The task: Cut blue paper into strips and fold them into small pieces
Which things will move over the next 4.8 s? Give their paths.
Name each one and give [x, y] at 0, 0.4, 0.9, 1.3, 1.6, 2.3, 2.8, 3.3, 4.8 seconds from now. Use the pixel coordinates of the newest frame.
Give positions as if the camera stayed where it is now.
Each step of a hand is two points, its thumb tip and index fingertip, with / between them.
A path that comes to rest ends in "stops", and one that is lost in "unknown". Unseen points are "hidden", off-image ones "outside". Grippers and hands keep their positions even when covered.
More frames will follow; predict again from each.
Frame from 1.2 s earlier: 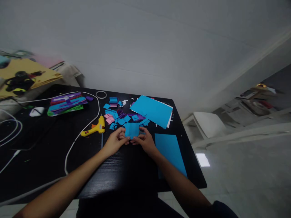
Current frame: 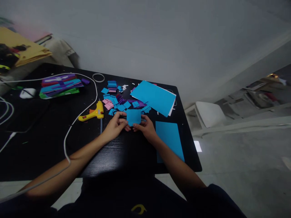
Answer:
small creased blue paper square: [134, 117] [134, 118] [132, 128] [131, 132] [132, 132] [132, 132] [132, 132] [132, 132] [130, 129]
left hand: [130, 122]/[126, 116] [127, 126]/[130, 122] stops
right hand: [133, 124]/[137, 117] [133, 125]/[137, 115] [136, 124]/[135, 121] [134, 124]/[134, 125] stops

